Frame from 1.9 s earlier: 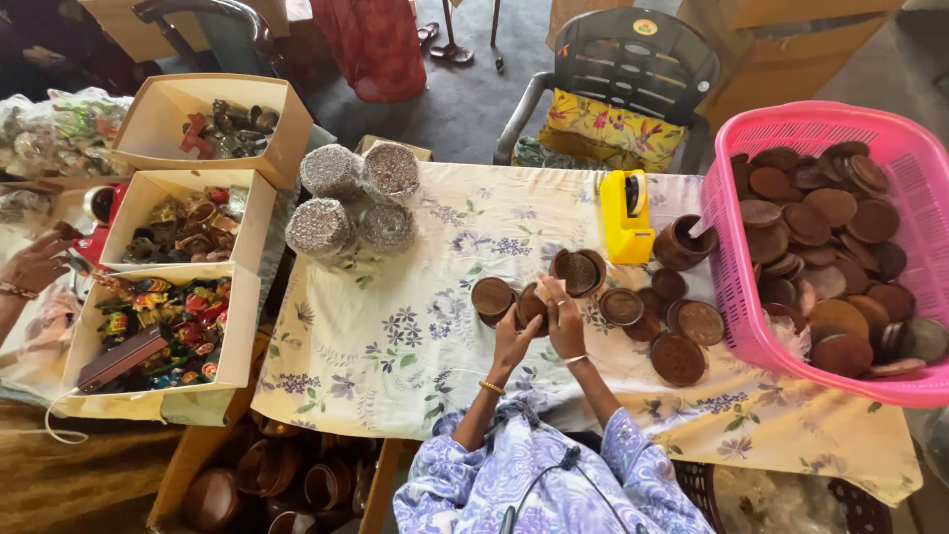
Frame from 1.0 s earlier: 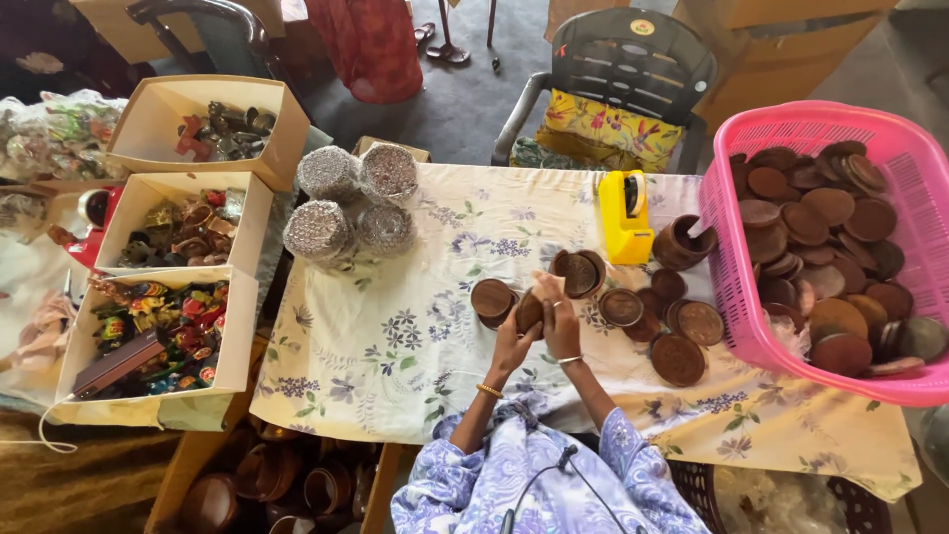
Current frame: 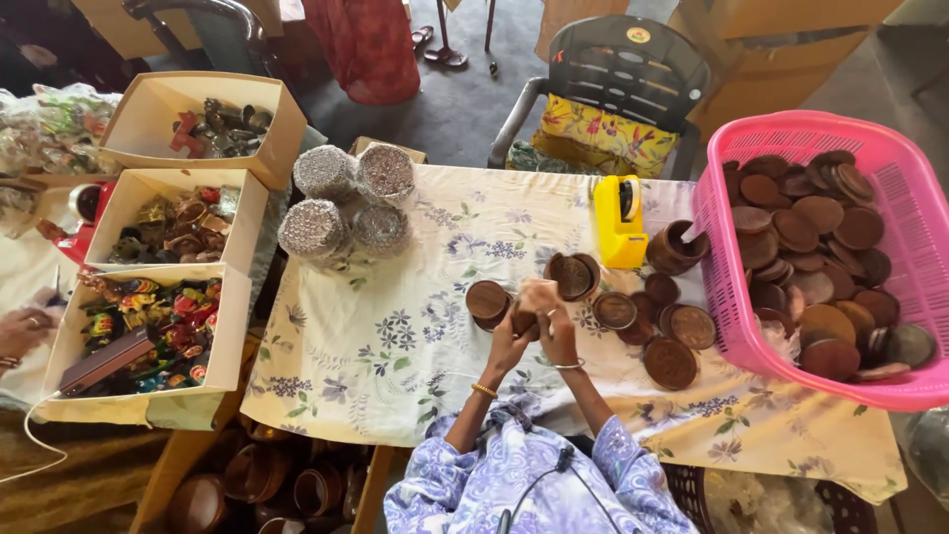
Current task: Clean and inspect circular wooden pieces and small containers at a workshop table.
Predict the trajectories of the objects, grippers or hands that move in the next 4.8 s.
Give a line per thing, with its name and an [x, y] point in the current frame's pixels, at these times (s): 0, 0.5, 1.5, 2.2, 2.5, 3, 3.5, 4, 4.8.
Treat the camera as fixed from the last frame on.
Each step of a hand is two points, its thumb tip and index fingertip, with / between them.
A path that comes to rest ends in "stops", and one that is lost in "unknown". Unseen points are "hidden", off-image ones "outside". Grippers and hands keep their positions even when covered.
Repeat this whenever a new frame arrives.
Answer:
small pale pink wiping cloth: [537, 297] [545, 299] [526, 291] [512, 301] [530, 294] [523, 298] [508, 308] [519, 296] [522, 291]
left hand: [536, 326]/[523, 297] [532, 325]/[524, 301] [529, 322]/[526, 322] [526, 329]/[527, 326] [533, 326]/[532, 319] [533, 334]/[528, 326] [521, 326]/[520, 323] [524, 322]/[520, 305] [526, 322]/[521, 308]
right hand: [537, 308]/[531, 290] [544, 302]/[541, 284] [528, 307]/[525, 284] [517, 317]/[503, 303] [534, 307]/[526, 290] [529, 311]/[525, 303] [513, 320]/[500, 308] [527, 306]/[519, 293] [526, 301]/[522, 285]

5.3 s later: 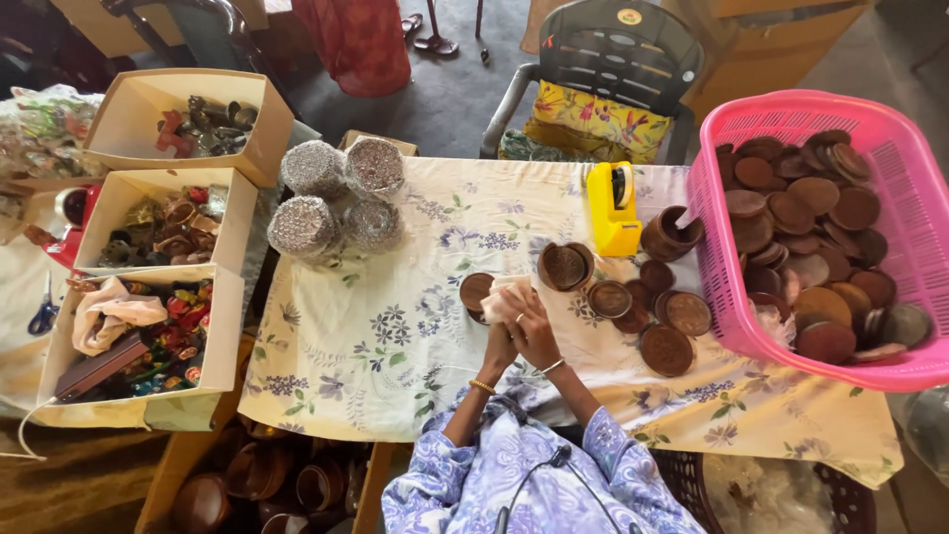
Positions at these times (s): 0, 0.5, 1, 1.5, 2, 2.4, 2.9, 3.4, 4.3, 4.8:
round dark wooden lid: [515, 314] [519, 310] [523, 306] [520, 316] [514, 310] [517, 294] [519, 295] [520, 278] [517, 294] [532, 264]
small pale pink wiping cloth: [506, 300] [513, 295] [547, 296] [539, 289] [527, 286] [519, 264] [512, 267] [539, 256] [522, 270] [555, 249]
left hand: [522, 325]/[524, 314] [517, 324]/[518, 320] [527, 315]/[519, 292] [521, 323]/[520, 303] [526, 317]/[521, 298] [527, 293]/[530, 284] [530, 295]/[531, 284] [517, 259]/[521, 257] [501, 262]/[513, 281] [523, 257]/[533, 261]
right hand: [505, 317]/[496, 303] [516, 315]/[507, 299] [538, 304]/[546, 285] [538, 295]/[535, 277] [528, 295]/[525, 274] [524, 270]/[516, 257] [520, 269]/[512, 255] [540, 262]/[540, 241] [543, 260]/[519, 261] [558, 260]/[562, 240]

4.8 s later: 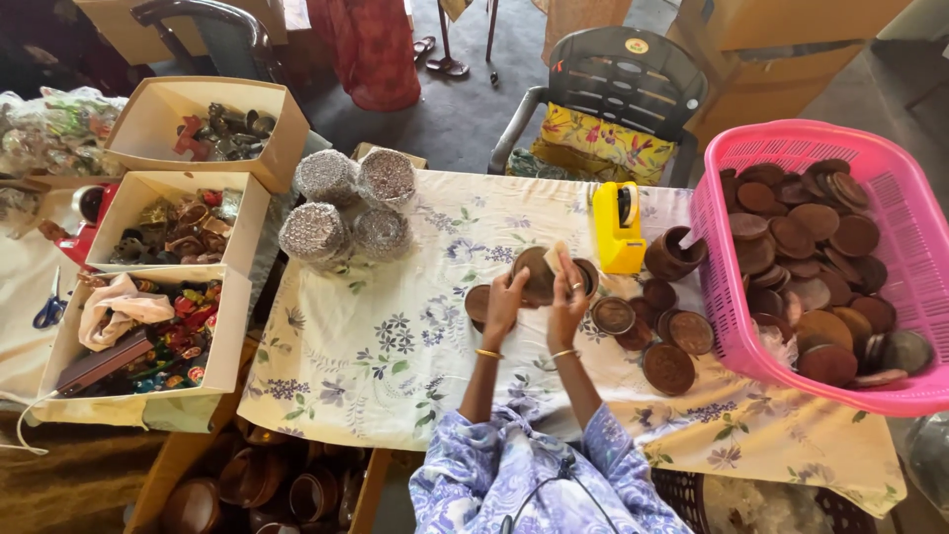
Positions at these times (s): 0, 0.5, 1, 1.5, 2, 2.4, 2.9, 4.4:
round dark wooden lid: [534, 276] [511, 266] [519, 308] [529, 299] [519, 275] [523, 292] [523, 310] [516, 286]
small pale pink wiping cloth: [558, 261] [535, 260] [524, 283] [536, 273] [540, 261] [531, 269] [529, 283] [533, 266]
left hand: [525, 269]/[534, 273] [489, 255]/[506, 268] [503, 278]/[512, 286] [513, 275]/[519, 295] [499, 259]/[508, 270] [502, 270]/[512, 286] [507, 282]/[514, 298] [494, 265]/[508, 274]
right hand: [560, 272]/[564, 253] [523, 280]/[543, 253] [548, 274]/[519, 274] [566, 274]/[534, 266] [540, 279]/[544, 257] [556, 274]/[532, 263] [553, 276]/[525, 278] [540, 281]/[536, 264]

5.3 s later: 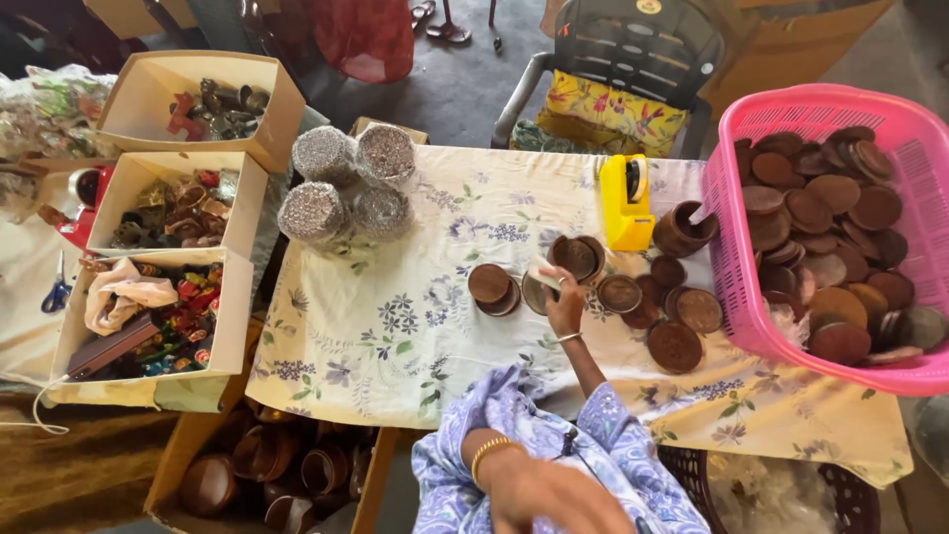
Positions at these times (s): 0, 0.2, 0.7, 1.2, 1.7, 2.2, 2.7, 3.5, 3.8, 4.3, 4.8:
round dark wooden lid: [538, 291] [540, 298] [532, 298] [540, 299] [546, 300] [565, 272] [521, 266] [517, 297] [516, 264] [521, 263] [510, 266]
small pale pink wiping cloth: [546, 274] [544, 282] [530, 285] [542, 293] [550, 295] [591, 258] [549, 263] [523, 272] [542, 257] [544, 255] [532, 264]
left hand: outside outside outside outside outside [625, 304]/[581, 248] [516, 262]/[516, 267] [507, 274]/[514, 289] [505, 252]/[511, 263] [505, 250]/[515, 256] [492, 253]/[503, 261]
right hand: [544, 284]/[544, 269] [543, 295]/[540, 278] [533, 303]/[526, 287] [540, 310]/[538, 288] [549, 316]/[544, 292] [577, 270]/[586, 249] [532, 291]/[549, 263] [543, 264]/[519, 264] [532, 269]/[542, 249] [528, 272]/[543, 251] [519, 283]/[533, 258]

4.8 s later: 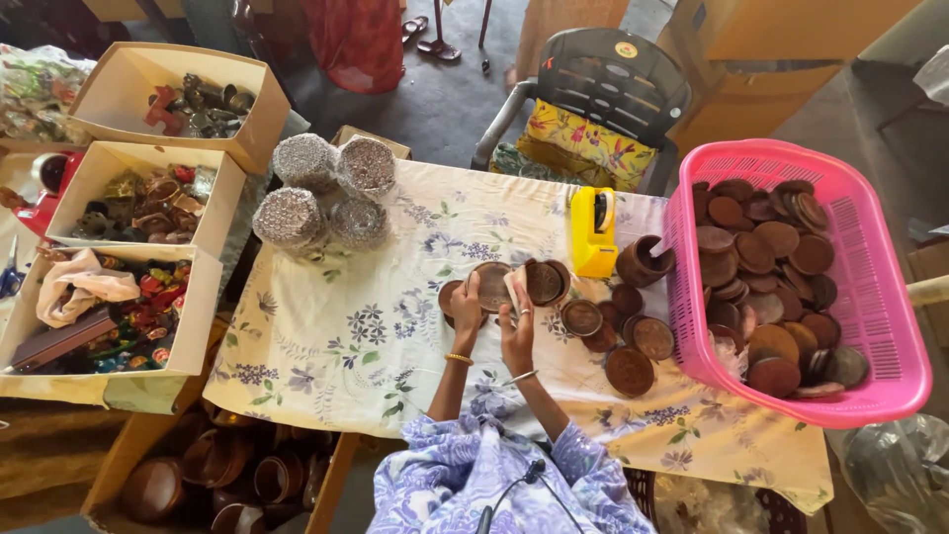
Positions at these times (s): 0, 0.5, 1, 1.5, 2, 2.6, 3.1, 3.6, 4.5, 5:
round dark wooden lid: [494, 286] [497, 282] [502, 323] [508, 317] [506, 318] [499, 296] [496, 292] [491, 312] [484, 309] [486, 289]
small pale pink wiping cloth: [516, 286] [519, 276] [508, 296] [519, 299] [516, 299] [520, 283] [515, 288] [513, 307] [506, 307] [504, 297]
left hand: [477, 271]/[486, 280] [494, 277]/[501, 295] [503, 304]/[497, 319] [500, 302]/[506, 311] [503, 299]/[500, 318] [489, 279]/[499, 286] [488, 282]/[498, 293] [485, 297]/[485, 311] [479, 304]/[477, 313] [479, 288]/[492, 299]
right hand: [503, 304]/[518, 281] [521, 289]/[518, 276] [523, 295]/[510, 291] [543, 292]/[516, 293] [534, 299]/[515, 293] [519, 299]/[520, 284] [524, 300]/[516, 285] [538, 306]/[515, 310] [527, 308]/[502, 300] [498, 313]/[504, 289]

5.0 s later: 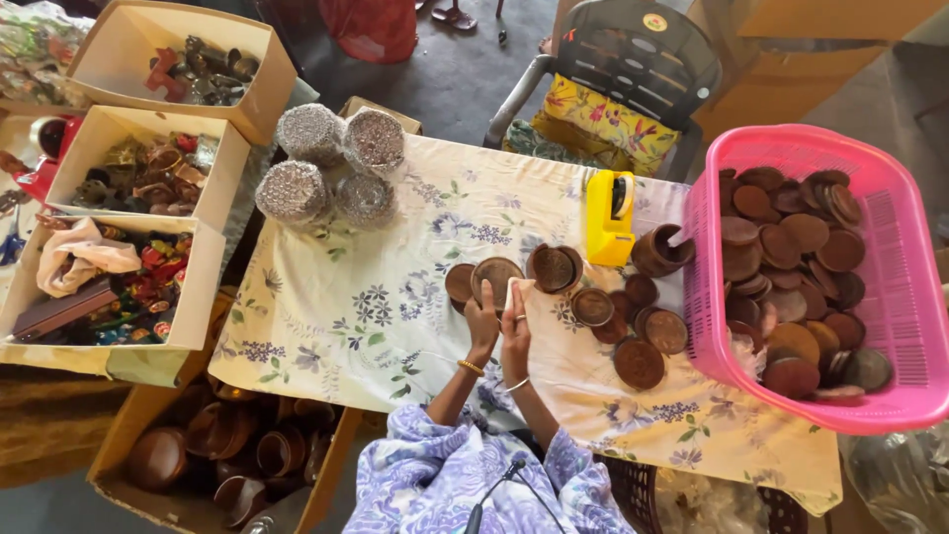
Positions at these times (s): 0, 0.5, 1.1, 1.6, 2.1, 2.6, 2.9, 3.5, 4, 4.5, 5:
round dark wooden lid: [497, 283] [510, 321] [490, 285] [500, 305] [501, 307] [503, 303] [506, 307] [497, 308] [504, 309] [487, 286] [497, 287]
small pale pink wiping cloth: [516, 292] [534, 311] [517, 304] [516, 291] [514, 289] [519, 292] [522, 284] [512, 289] [518, 287] [498, 298] [504, 301]
left hand: [489, 282]/[501, 293] [504, 303]/[509, 331] [481, 276]/[466, 255] [484, 279]/[520, 278] [479, 275]/[514, 269] [480, 280]/[514, 276] [479, 279]/[518, 279] [476, 277]/[510, 281] [477, 282]/[516, 283] [455, 276]/[485, 274] [478, 277]/[501, 282]
right hand: [509, 309]/[516, 284] [562, 292]/[531, 314] [522, 312]/[519, 301] [500, 312]/[511, 286] [510, 300]/[511, 272] [519, 305]/[520, 282] [517, 299]/[514, 282] [502, 311]/[506, 284] [502, 307]/[512, 275] [490, 320]/[482, 301] [502, 321]/[492, 301]

